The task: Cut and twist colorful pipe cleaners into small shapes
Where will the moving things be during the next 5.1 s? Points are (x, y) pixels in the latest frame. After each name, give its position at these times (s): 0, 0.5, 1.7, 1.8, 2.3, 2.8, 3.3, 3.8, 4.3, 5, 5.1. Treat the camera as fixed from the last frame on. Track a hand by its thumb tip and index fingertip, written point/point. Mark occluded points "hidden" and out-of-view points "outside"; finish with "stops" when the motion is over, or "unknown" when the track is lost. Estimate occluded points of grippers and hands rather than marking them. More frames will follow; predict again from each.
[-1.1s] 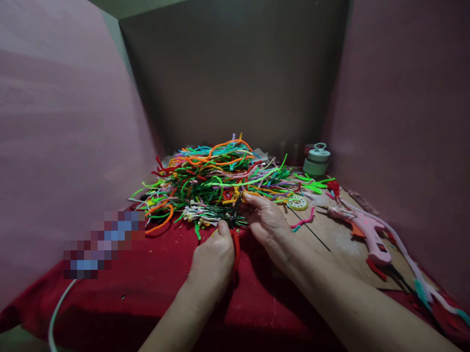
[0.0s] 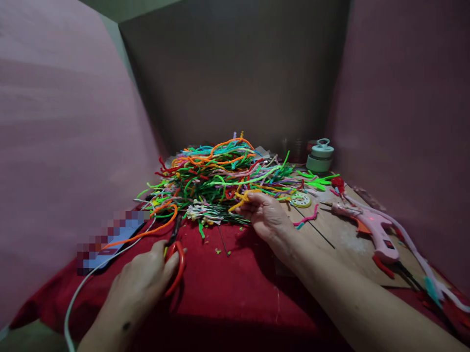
scissors with red and yellow handles: (173, 249) (175, 231) (167, 236) stops
left hand: (178, 247)/(172, 247) (179, 227)/(174, 231) (241, 207)/(242, 210) (241, 208)/(242, 210) (238, 201)/(239, 209) (240, 204)/(239, 213) (239, 206)/(237, 214) (238, 205)/(236, 215) (241, 207)/(240, 217) (240, 206)/(239, 211) (241, 206)/(239, 210)
right hand: (248, 196)/(249, 194) (242, 202)/(244, 199) (247, 193)/(243, 198) (248, 191)/(242, 197) (244, 192)/(242, 203) (245, 189)/(240, 199) (246, 188)/(245, 197) (238, 197)/(240, 205) (246, 190)/(244, 202) (238, 201)/(238, 201) (238, 200)/(239, 202)

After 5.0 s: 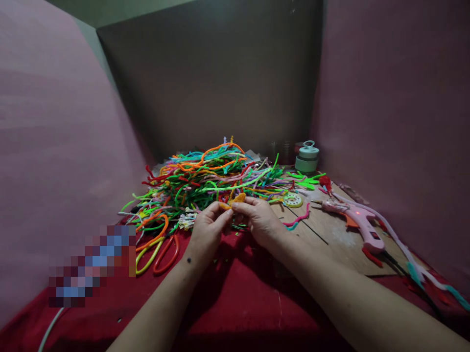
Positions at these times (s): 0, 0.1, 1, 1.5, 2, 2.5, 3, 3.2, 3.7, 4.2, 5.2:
left hand: (236, 211)/(234, 217) (237, 211)/(235, 215) (237, 217)/(238, 223) (230, 218)/(233, 218) (228, 213)/(238, 229) (234, 219)/(227, 228) (231, 211)/(232, 213) (236, 211)/(236, 217) (236, 213)/(231, 221) (238, 214)/(235, 223) (220, 203)/(217, 203)
right hand: (233, 206)/(233, 206) (233, 206)/(234, 207) (231, 209)/(232, 212) (233, 207)/(236, 207) (232, 210)/(233, 214) (235, 207)/(237, 211) (239, 201)/(242, 203) (234, 203)/(236, 207) (236, 198)/(231, 207) (230, 205)/(227, 208) (232, 197)/(223, 207)

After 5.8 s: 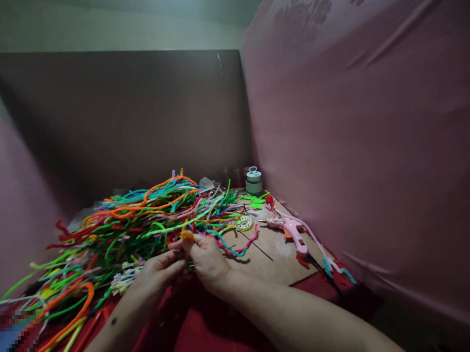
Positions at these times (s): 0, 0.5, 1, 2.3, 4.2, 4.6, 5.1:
long yellow-orange pipe cleaner: hidden (241, 190) hidden hidden (186, 231) (173, 252) (173, 273)
left hand: (190, 260)/(188, 262) (235, 192)/(235, 197) (231, 191)/(231, 196) (199, 232)/(202, 221) (126, 247)/(154, 247) (61, 329)/(145, 280) (183, 250)/(182, 255)

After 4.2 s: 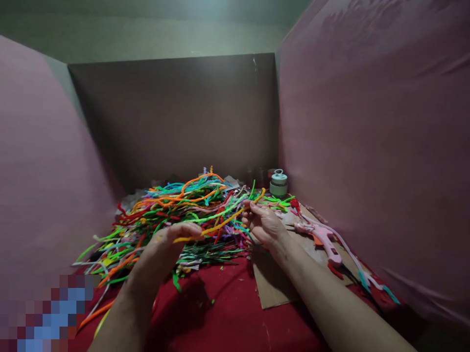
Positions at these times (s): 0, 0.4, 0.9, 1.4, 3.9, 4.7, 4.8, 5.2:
scissors with red and yellow handles: (116, 308) (116, 308) (116, 308) (116, 308) hidden (195, 290) stops
long yellow-orange pipe cleaner: (222, 224) (215, 242) (216, 260) (217, 276) (224, 211) (217, 218) (218, 223) (218, 225)
left hand: (185, 232)/(202, 235) (154, 289)/(201, 262) (224, 241)/(222, 246) (222, 239)/(218, 246) unknown
right hand: (248, 203)/(246, 203) (237, 219)/(238, 215) (229, 229)/(228, 225) (225, 235)/(219, 237) (229, 234)/(227, 233) (221, 249)/(213, 248) stops

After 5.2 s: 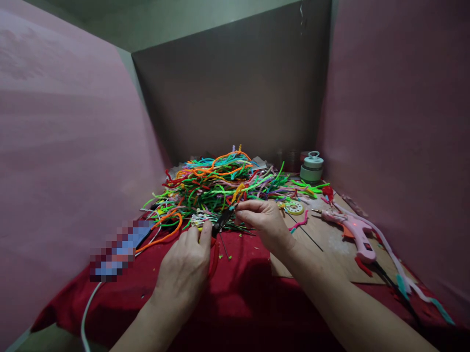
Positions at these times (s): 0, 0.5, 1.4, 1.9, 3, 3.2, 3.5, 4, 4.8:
scissors with red and yellow handles: (215, 240) (219, 239) (218, 235) (172, 259) (172, 243) stops
long yellow-orange pipe cleaner: (237, 193) (239, 192) (239, 192) (275, 169) (213, 178) (204, 182) (203, 190) (196, 200) (194, 205)
left hand: (201, 242)/(208, 222) (204, 244)/(212, 225) (210, 235)/(216, 218) (175, 256)/(167, 264) (214, 176)/(217, 174) (201, 174)/(204, 174) (188, 169)/(191, 169) (176, 176)/(178, 175) (165, 181)/(162, 183)
right hand: (237, 213)/(231, 210) (238, 212)/(231, 210) (238, 211)/(233, 210) (237, 203)/(236, 211) (231, 214)/(232, 224) (229, 220)/(224, 228) (231, 220)/(227, 229) (229, 229)/(223, 235) (238, 226)/(235, 234)

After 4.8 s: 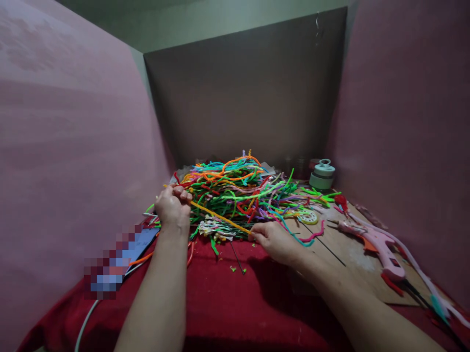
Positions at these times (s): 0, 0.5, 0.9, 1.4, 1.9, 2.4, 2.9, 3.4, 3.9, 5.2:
long yellow-orange pipe cleaner: (207, 210) (214, 205) (230, 185) (235, 189) (260, 202) (262, 209) (263, 208) (261, 200) (257, 196) (248, 200)
left hand: (176, 184)/(173, 186) (176, 182)/(181, 182) (234, 190)/(235, 189) (237, 189)/(236, 187) (263, 200)/(261, 201) (266, 206)/(262, 209) (272, 210)/(266, 208) (273, 208)/(269, 201) (269, 207)/(266, 206) (253, 191)/(253, 192)
right hand: (254, 235)/(250, 244) (259, 226)/(254, 235) (261, 222)/(257, 229) (272, 204)/(266, 200) (270, 202)/(267, 207) (270, 204)/(269, 207) (266, 208)/(268, 212) (263, 211)/(265, 216) (262, 218)/(266, 224) (258, 216)/(254, 218)

